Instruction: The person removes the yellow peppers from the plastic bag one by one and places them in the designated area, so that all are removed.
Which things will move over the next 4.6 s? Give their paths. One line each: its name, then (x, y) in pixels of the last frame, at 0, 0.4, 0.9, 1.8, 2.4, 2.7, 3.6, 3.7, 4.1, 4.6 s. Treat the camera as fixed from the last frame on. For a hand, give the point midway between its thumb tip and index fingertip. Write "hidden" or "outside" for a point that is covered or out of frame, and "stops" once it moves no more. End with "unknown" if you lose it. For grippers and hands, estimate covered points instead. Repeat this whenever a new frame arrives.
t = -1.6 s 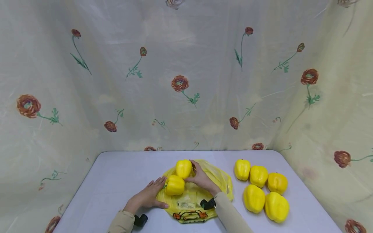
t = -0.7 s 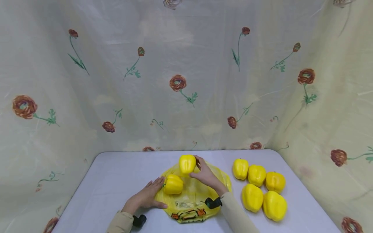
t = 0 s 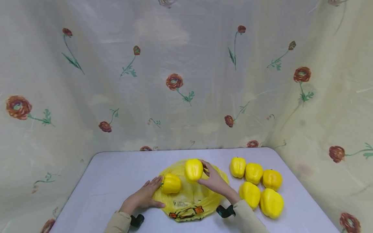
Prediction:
yellow bell pepper: (194, 170) (204, 174) (220, 177) (248, 182) (282, 183) (291, 185) (293, 196) stops
right hand: (201, 166) (212, 171) (226, 174) (253, 177) (285, 178) (294, 179) (297, 188) unknown

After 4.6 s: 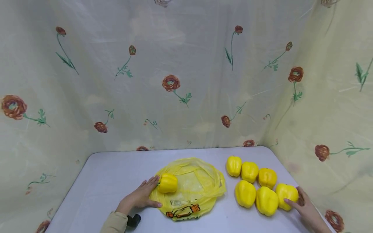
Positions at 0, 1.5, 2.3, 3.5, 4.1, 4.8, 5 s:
right hand: (290, 187) (275, 171) (227, 169) (187, 167) (176, 171) (175, 177) (174, 177)

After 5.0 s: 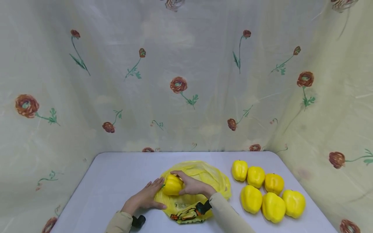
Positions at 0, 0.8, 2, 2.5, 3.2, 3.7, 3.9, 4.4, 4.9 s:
yellow bell pepper: (173, 185) (173, 187) (178, 186) (189, 181) (220, 179) (232, 197) (233, 203) (232, 213) (234, 218)
right hand: (179, 179) (179, 180) (183, 178) (194, 175) (225, 174) (236, 190) (237, 195) (236, 205) (236, 206)

